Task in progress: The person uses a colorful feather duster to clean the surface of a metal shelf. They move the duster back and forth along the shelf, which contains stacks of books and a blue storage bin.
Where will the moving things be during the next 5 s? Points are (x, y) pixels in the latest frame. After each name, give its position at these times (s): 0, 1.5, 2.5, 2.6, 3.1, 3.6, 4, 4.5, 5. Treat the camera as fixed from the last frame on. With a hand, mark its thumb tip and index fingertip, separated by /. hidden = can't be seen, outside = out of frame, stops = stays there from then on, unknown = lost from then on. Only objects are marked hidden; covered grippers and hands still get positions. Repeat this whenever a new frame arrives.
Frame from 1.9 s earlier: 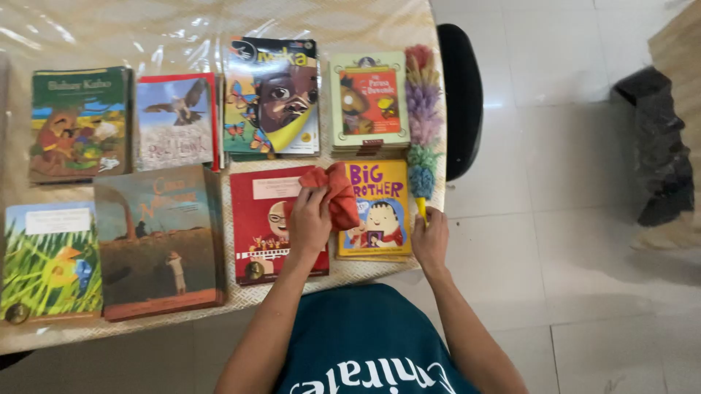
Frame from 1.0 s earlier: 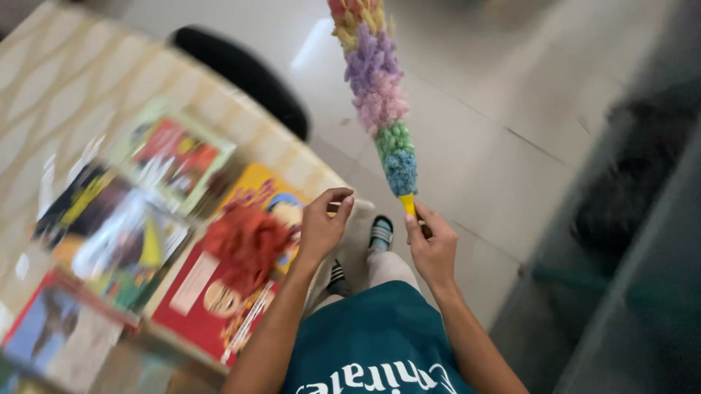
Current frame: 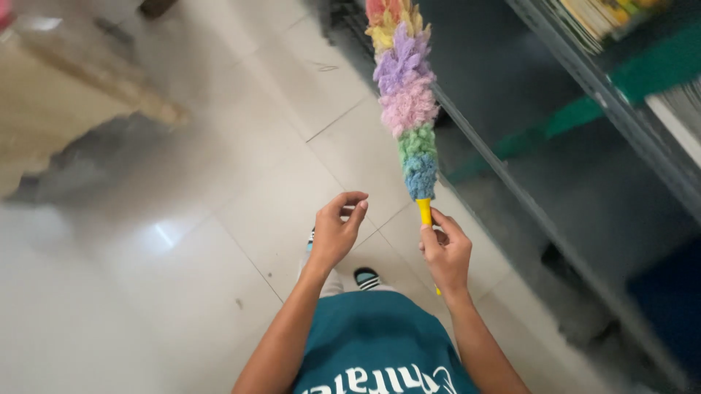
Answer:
rainbow feather duster with yellow handle: (411, 118) (583, 266) (646, 232) (607, 201) (679, 233) (687, 244) (632, 174) (652, 188) (678, 209)
left hand: (364, 202)/(365, 197) (549, 258)/(553, 249) (559, 222)/(566, 210) (555, 216)/(561, 203) (547, 215)/(554, 200) (577, 210)/(588, 194) (568, 210)/(579, 194) (565, 210)/(575, 195) (546, 201)/(555, 184)
right hand: (423, 226)/(426, 210) (504, 329)/(515, 317) (574, 263)/(569, 261) (546, 254)/(540, 254) (609, 263)/(614, 261) (623, 277)/(633, 274) (601, 229)/(615, 223) (628, 231)/(633, 226) (634, 236)/(636, 233)

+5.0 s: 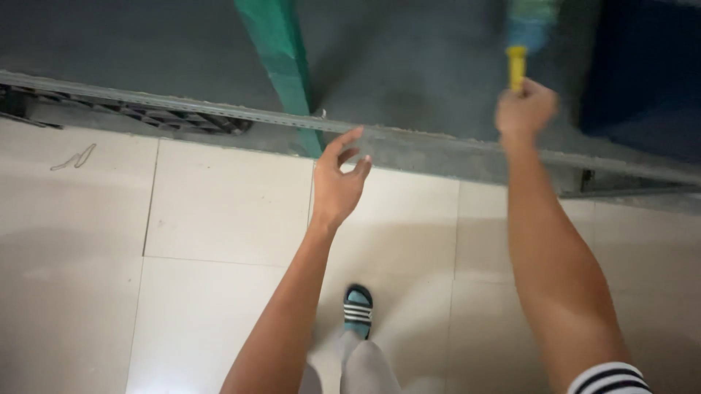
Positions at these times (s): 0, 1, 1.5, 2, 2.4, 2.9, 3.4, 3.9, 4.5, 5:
rainbow feather duster with yellow handle: (529, 16) (350, 117) (307, 155) (243, 189) (265, 72) (250, 57) (249, 39) (269, 53) (188, 90) (132, 113)
left hand: (369, 160)/(360, 130) (267, 206)/(262, 180) (210, 237)/(212, 214) (172, 220)/(167, 202) (183, 212)/(178, 186) (162, 199)/(158, 175) (162, 182)/(158, 148) (160, 154)/(153, 122) (180, 230)/(181, 214) (117, 225)/(114, 206)
right hand: (513, 88)/(513, 82) (330, 228)/(328, 224) (297, 289)/(309, 274) (259, 342)/(270, 326) (253, 180)/(258, 161) (259, 164)/(267, 141) (262, 102)/(268, 90) (272, 97)/(284, 74) (213, 216)/(222, 197) (176, 243)/(185, 220)

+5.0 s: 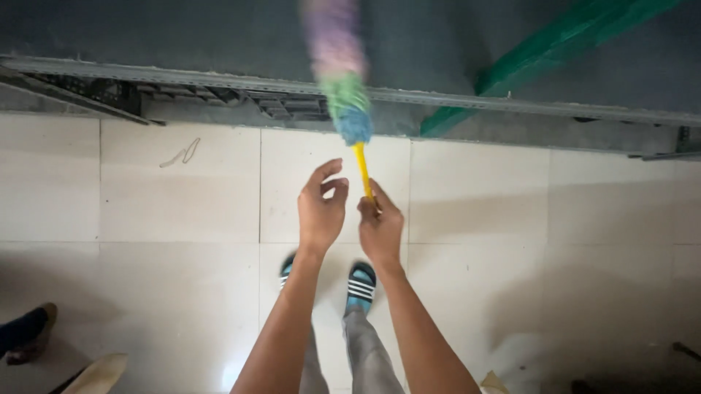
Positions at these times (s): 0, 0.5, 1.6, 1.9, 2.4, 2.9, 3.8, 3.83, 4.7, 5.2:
rainbow feather duster with yellow handle: (341, 74) (427, 27) (423, 42) (481, 9) outside (295, 12) (391, 82) (374, 84) (227, 77) (292, 104)
left hand: (345, 182)/(341, 164) (334, 158)/(331, 137) (343, 132)/(336, 104) (344, 131)/(336, 101) (344, 133)/(339, 102) (306, 135)/(300, 107) (260, 179)/(255, 155) (260, 179)/(255, 155) (236, 189)/(227, 163) (219, 206)/(210, 184)
right hand: (375, 202)/(381, 180) (420, 129)/(418, 129) (401, 162)/(405, 146) (466, 138)/(471, 130) (409, 75)/(415, 51) (342, 139)/(345, 117) (375, 200)/(383, 182) (362, 207)/(369, 189) (330, 182)/(319, 164) (338, 237)/(335, 231)

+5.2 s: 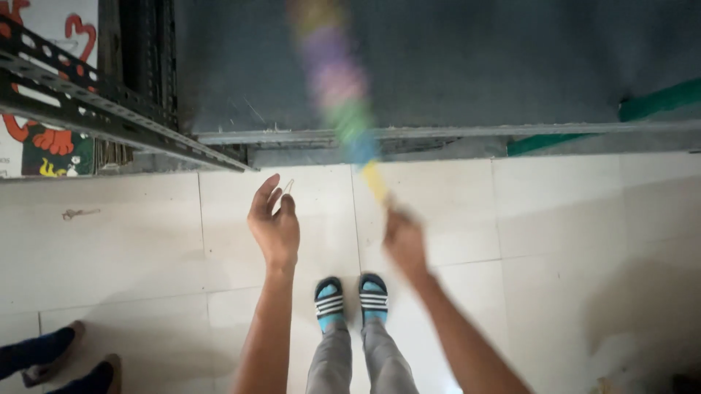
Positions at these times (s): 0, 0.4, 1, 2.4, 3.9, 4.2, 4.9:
rainbow feather duster with yellow handle: (342, 101) (412, 109) (329, 142) (299, 5) (325, 174) (598, 228) (507, 171)
left hand: (286, 198)/(278, 177) (259, 205)/(252, 184) (291, 202)/(292, 181) (273, 199)/(272, 178) (293, 184)/(296, 163) (339, 198)/(348, 177) (482, 216)/(499, 192)
right hand: (392, 224)/(388, 218) (412, 240)/(419, 220) (368, 263)/(369, 239) (331, 95)/(329, 84) (388, 286)/(387, 267) (522, 343)/(536, 328) (517, 307)/(523, 292)

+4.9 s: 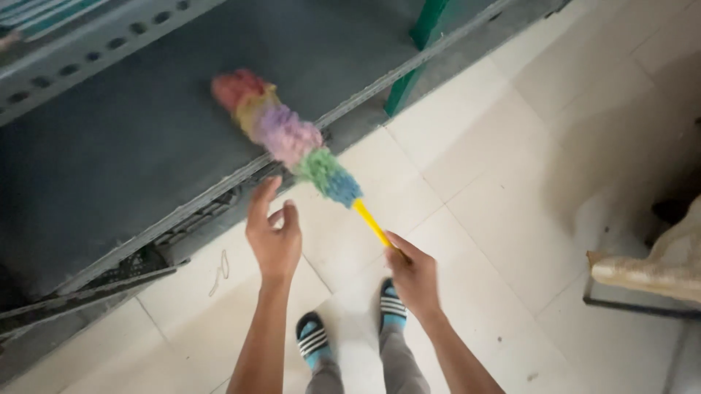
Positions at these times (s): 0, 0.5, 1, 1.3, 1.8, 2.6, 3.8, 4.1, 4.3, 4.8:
rainbow feather duster with yellow handle: (303, 152) (322, 35) outside (277, 48) (340, 28) outside (402, 155) (458, 145) (543, 116) (409, 35)
left hand: (285, 206)/(277, 180) (346, 165)/(332, 141) (357, 133)/(342, 113) (357, 128)/(342, 106) (357, 121)/(342, 98) (340, 120)/(326, 99) (373, 198)/(364, 175) (387, 195)/(379, 173) (398, 195)/(391, 171) (436, 118)/(427, 96)
right hand: (387, 251)/(388, 234) (368, 143)/(362, 149) (406, 87)/(397, 95) (381, 122)/(373, 117) (371, 95)/(371, 102) (404, 19)/(393, 29) (523, 211)/(515, 210) (598, 183)/(596, 180) (664, 146)/(653, 156) (432, 103)/(425, 106)

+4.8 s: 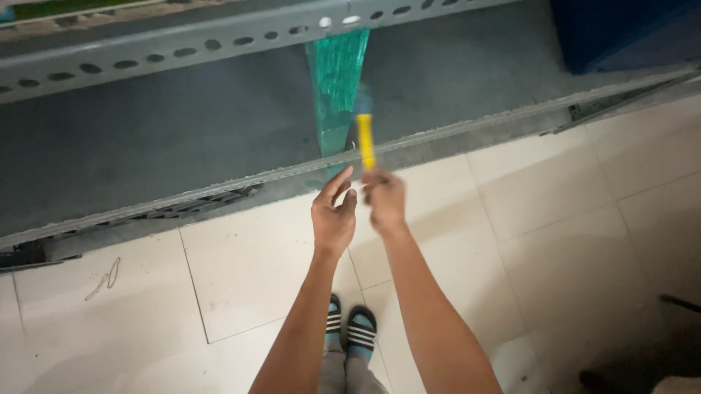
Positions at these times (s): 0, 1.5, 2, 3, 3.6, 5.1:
rainbow feather duster with yellow handle: (363, 104) (376, 48) (380, 34) (419, 22) (467, 27) (295, 30)
left hand: (354, 193)/(352, 169) (350, 155)/(345, 133) (353, 137)/(349, 112) (361, 141)/(360, 106) (372, 149)/(378, 115) (371, 153)/(381, 128)
right hand: (366, 174)/(358, 174) (405, 153)/(399, 152) (402, 119)/(398, 117) (432, 64)/(436, 46) (464, 31)/(467, 22) (417, 30)/(409, 27)

